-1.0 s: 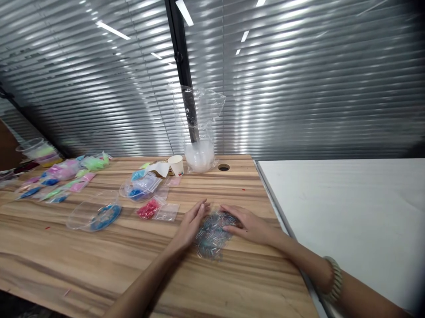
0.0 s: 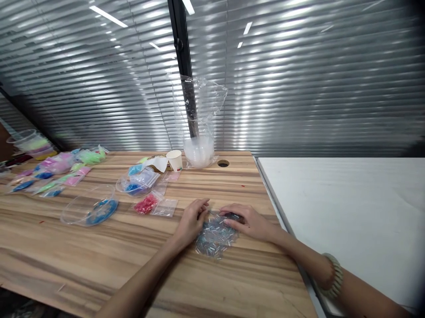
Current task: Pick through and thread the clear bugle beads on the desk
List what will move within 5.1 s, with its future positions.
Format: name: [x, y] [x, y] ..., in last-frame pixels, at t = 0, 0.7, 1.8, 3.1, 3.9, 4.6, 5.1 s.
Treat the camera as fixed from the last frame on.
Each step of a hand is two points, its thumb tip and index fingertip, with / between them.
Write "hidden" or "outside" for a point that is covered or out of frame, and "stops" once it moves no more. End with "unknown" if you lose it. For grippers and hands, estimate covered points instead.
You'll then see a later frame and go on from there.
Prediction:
left hand: [207, 211]/[211, 201] [213, 213]/[216, 205] [214, 211]/[219, 200] [203, 206]/[206, 195] [208, 209]/[212, 198] [215, 214]/[221, 200] [216, 215]/[220, 202]
right hand: [225, 223]/[219, 214] [224, 223]/[218, 213] [227, 215]/[219, 207] [231, 205]/[227, 209] [227, 210]/[220, 200] [225, 215]/[218, 200] [227, 208]/[221, 200]

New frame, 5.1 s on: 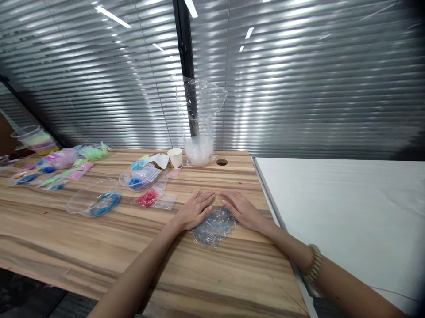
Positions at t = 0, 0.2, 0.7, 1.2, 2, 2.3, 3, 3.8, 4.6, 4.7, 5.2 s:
left hand: [214, 209]/[218, 197] [210, 205]/[213, 196] [189, 189]/[197, 190] [201, 201]/[206, 192] [198, 202]/[200, 191] [196, 197]/[196, 189] [195, 218]/[196, 218] [192, 219]/[196, 219] [188, 198]/[192, 199] [188, 196]/[192, 196] [185, 194]/[190, 190]

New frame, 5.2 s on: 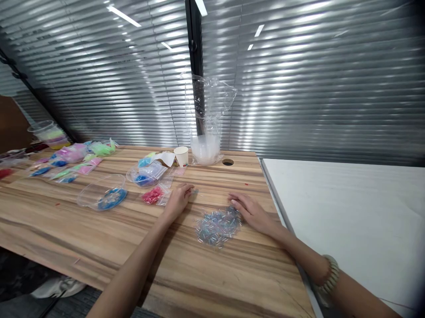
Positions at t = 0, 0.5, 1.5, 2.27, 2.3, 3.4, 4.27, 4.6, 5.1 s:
left hand: [190, 192]/[195, 188] [192, 193]/[197, 187] [205, 217]/[206, 215] [206, 214]/[206, 213] stops

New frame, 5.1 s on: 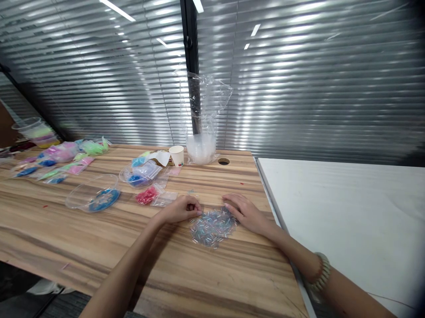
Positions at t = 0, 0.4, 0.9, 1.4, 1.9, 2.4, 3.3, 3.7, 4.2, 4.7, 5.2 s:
left hand: [203, 214]/[201, 214] [203, 213]/[202, 214] [203, 213]/[202, 215] [203, 213]/[202, 214] [197, 191]/[197, 194] [176, 183]/[180, 184] [181, 194]/[188, 189] [184, 193]/[191, 190] [187, 193]/[193, 191] [187, 194]/[193, 193] [190, 194]/[195, 195]

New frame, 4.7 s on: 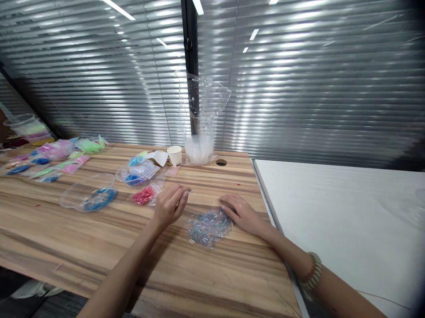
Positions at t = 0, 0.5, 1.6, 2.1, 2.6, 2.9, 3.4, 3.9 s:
left hand: [185, 194]/[191, 193] [188, 194]/[192, 195] [194, 196]/[195, 199] [190, 195]/[191, 198] [191, 193]/[187, 200] [191, 194]/[186, 202] [193, 196]/[188, 204] [195, 196]/[188, 205]

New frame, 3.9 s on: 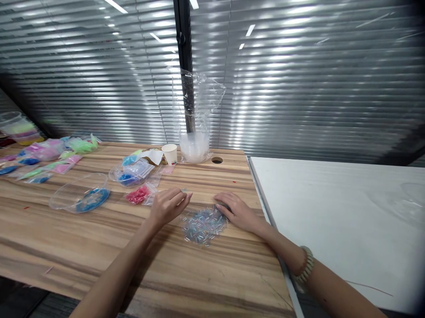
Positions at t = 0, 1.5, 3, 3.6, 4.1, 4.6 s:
left hand: [189, 194]/[183, 203] [193, 197]/[186, 206] [172, 190]/[182, 181] [169, 188]/[175, 176] [166, 187]/[167, 176] [176, 189]/[168, 172]

